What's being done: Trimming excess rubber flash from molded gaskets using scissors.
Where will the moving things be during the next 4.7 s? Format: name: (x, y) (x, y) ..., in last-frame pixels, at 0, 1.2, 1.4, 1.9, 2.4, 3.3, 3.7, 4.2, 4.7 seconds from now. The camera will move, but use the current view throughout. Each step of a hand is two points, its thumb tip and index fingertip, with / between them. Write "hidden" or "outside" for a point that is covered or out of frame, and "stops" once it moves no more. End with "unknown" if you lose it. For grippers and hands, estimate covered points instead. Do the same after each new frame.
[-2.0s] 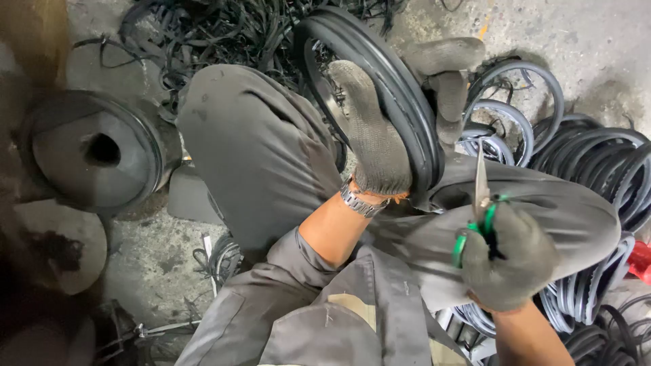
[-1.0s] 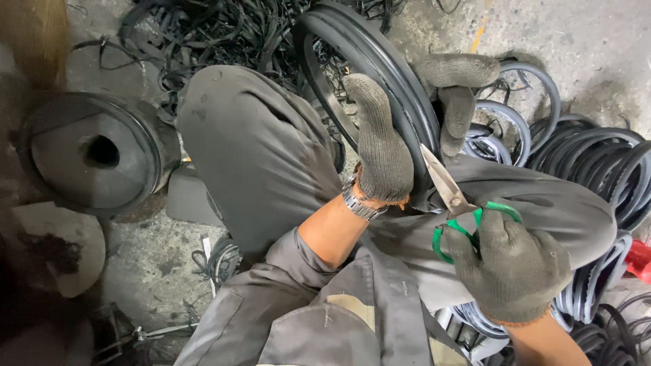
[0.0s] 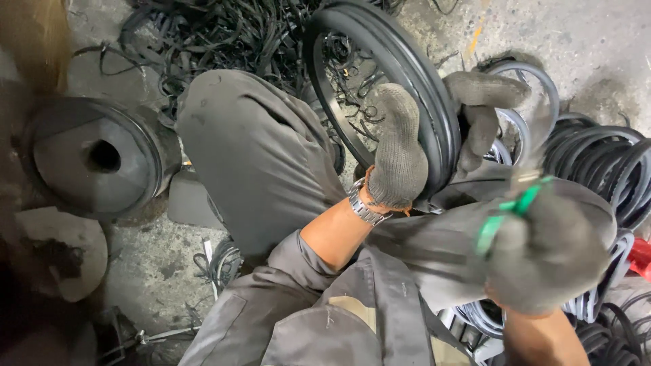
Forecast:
black rubber ring gasket: (395, 91) (384, 105) (376, 98) (373, 98) (374, 98) (374, 95) (373, 98) (375, 95) (371, 90)
green-handled scissors: (519, 193) (448, 204) (444, 212) (431, 207) (435, 206) (441, 214) (441, 213) (448, 215) (445, 209)
left hand: (388, 106)/(447, 111) (327, 72)/(413, 50) (315, 66)/(406, 43) (313, 65)/(399, 40) (312, 69)/(395, 37) (313, 65)/(396, 44) (306, 66)/(387, 39) (313, 71)/(402, 51) (330, 88)/(411, 79)
right hand: (510, 210)/(518, 185) (419, 219)/(449, 198) (429, 230)/(453, 212) (409, 233)/(451, 204) (416, 229)/(455, 207) (424, 237)/(456, 206) (432, 232)/(459, 214) (432, 234)/(462, 212) (428, 235)/(464, 207)

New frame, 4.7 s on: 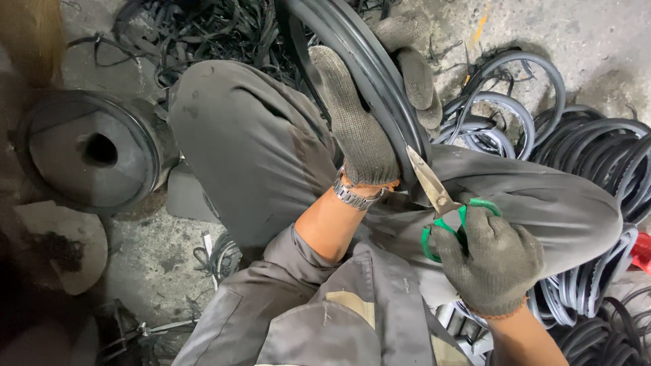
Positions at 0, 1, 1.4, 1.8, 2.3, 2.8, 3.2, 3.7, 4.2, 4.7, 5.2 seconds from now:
black rubber ring gasket: (371, 86) (395, 84) (390, 85) (391, 87) (391, 86) (390, 87) (390, 86) (401, 88) (397, 101) (378, 92) (370, 91)
green-handled scissors: (448, 207) (485, 189) (454, 196) (447, 197) (481, 203) (455, 191) (455, 191) (525, 165) (467, 178) (495, 185) (452, 209)
left hand: (330, 84)/(412, 75) (366, 76)/(446, 73) (360, 81)/(429, 76) (357, 79)/(421, 78) (351, 76)/(416, 77) (360, 80)/(426, 81) (362, 78)/(436, 78) (380, 92)/(432, 82) (349, 74)/(444, 40) (318, 59)/(409, 30) (303, 51)/(382, 26)
right hand: (431, 233)/(467, 205) (476, 211)/(488, 199) (432, 223)/(472, 205) (429, 225)/(471, 213) (475, 225)/(488, 212) (435, 216)/(476, 191) (433, 217)/(476, 208) (504, 194)/(501, 172) (423, 205)/(452, 188) (456, 204)/(471, 185) (446, 229)/(467, 212)

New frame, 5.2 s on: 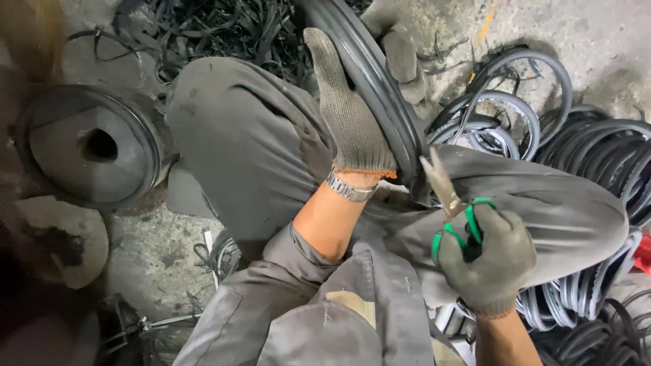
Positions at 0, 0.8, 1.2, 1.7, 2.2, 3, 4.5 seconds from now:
black rubber ring gasket: (373, 86) (377, 86) (379, 86) (384, 88) (384, 91) (386, 88) (398, 79)
green-handled scissors: (455, 208) (448, 208) (451, 206) (455, 205) (465, 199) (454, 205) (457, 191)
left hand: (305, 44)/(388, 18) (322, 46)/(397, 33) (332, 49)/(389, 40) (348, 56)/(390, 50) (341, 53)/(419, 50) (346, 61)/(384, 45) (364, 73)/(426, 67)
right hand: (448, 229)/(471, 212) (429, 231)/(469, 212) (431, 228)/(474, 211) (435, 226)/(479, 209) (457, 221)/(486, 197) (434, 229)/(474, 209) (431, 221)/(480, 198)

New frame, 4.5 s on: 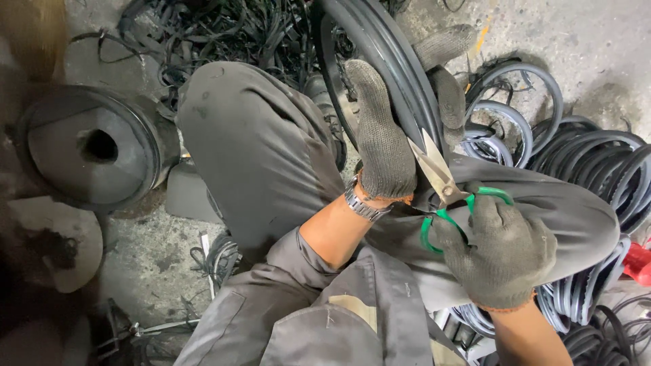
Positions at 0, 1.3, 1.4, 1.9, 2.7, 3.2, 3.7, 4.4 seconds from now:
black rubber ring gasket: (394, 86) (388, 85) (387, 84) (394, 82) (401, 81) (425, 88) (431, 104) (409, 85)
green-handled scissors: (453, 195) (448, 195) (450, 196) (459, 197) (490, 187) (489, 174) (491, 185) (433, 210)
left hand: (361, 80)/(421, 74) (359, 79)/(399, 66) (356, 76)/(399, 66) (368, 86)/(429, 82) (390, 101)/(482, 94) (456, 134)/(483, 124) (472, 135)/(473, 158) (403, 76)/(410, 60)
right hand: (427, 225)/(474, 202) (427, 218)/(471, 201) (434, 215)/(469, 206) (441, 217)/(477, 197) (467, 200)/(490, 180) (440, 199)/(472, 173) (438, 207)/(466, 188) (433, 227)/(445, 209)

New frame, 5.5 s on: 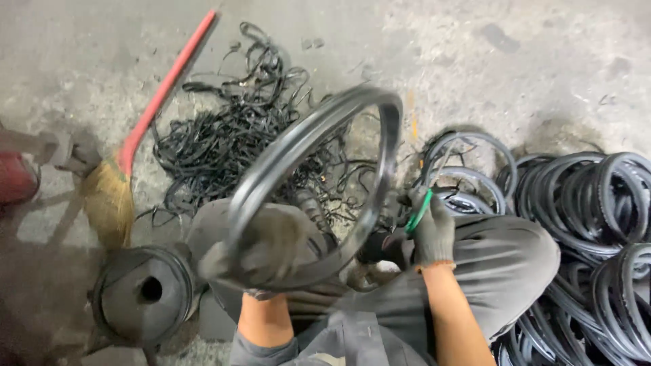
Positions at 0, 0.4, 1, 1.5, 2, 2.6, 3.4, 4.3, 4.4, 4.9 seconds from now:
black rubber ring gasket: (315, 188) (350, 160) (373, 150) (389, 195) (372, 172) (322, 172) (306, 184) stops
green-handled scissors: (422, 203) (478, 179) (436, 192) (536, 213) (496, 183) (438, 193) (393, 260) (385, 255) (389, 251) (390, 260)
left hand: (261, 215)/(289, 198) (218, 188)/(266, 181) (312, 159)/(307, 154) (238, 167)/(253, 203) (245, 162)/(288, 187) (298, 164)/(327, 153) (273, 168)/(305, 165) (272, 166)/(303, 156) (272, 166)/(303, 157) (275, 169)/(305, 165)
right hand: (420, 194)/(410, 197) (444, 201)/(443, 187) (405, 190)/(418, 194) (490, 237)/(473, 221) (490, 198)/(472, 192) (421, 201)/(443, 195) (396, 279)/(408, 252) (385, 272)/(398, 249) (391, 267)/(400, 246) (389, 281)/(402, 254)

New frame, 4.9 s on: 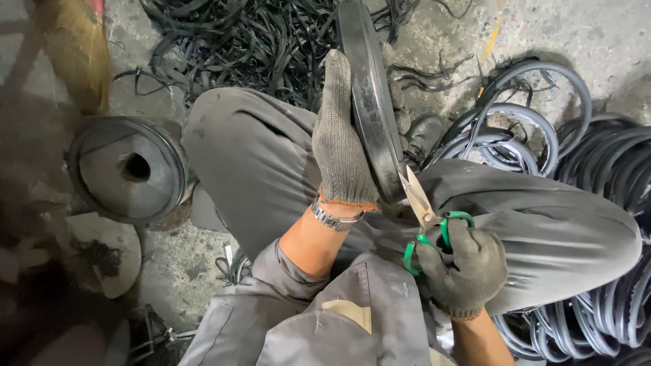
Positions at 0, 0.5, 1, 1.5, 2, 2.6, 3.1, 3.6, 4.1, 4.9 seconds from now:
black rubber ring gasket: (372, 102) (375, 99) (385, 94) (400, 95) (379, 104) (378, 102) (389, 89) (399, 86) (412, 117) (382, 95)
green-handled scissors: (429, 221) (431, 214) (433, 213) (456, 199) (437, 214) (429, 215) (436, 212) (454, 198) (472, 167) (435, 221)
left hand: (331, 67)/(378, 73) (340, 97)/(349, 64) (357, 85)/(366, 59) (400, 99)/(412, 109) (346, 95)/(353, 65) (353, 90)/(361, 61) (368, 109)/(371, 80) (416, 102)/(428, 99) (396, 99)/(411, 80) (357, 82)/(392, 80)
right hand: (420, 242)/(448, 219) (420, 233)/(448, 220) (420, 233)/(447, 220) (447, 217)/(473, 198) (438, 232)/(458, 211) (415, 232)/(442, 223) (421, 235)/(452, 216) (441, 220)/(464, 204) (474, 191)/(484, 169) (426, 243)/(450, 221)

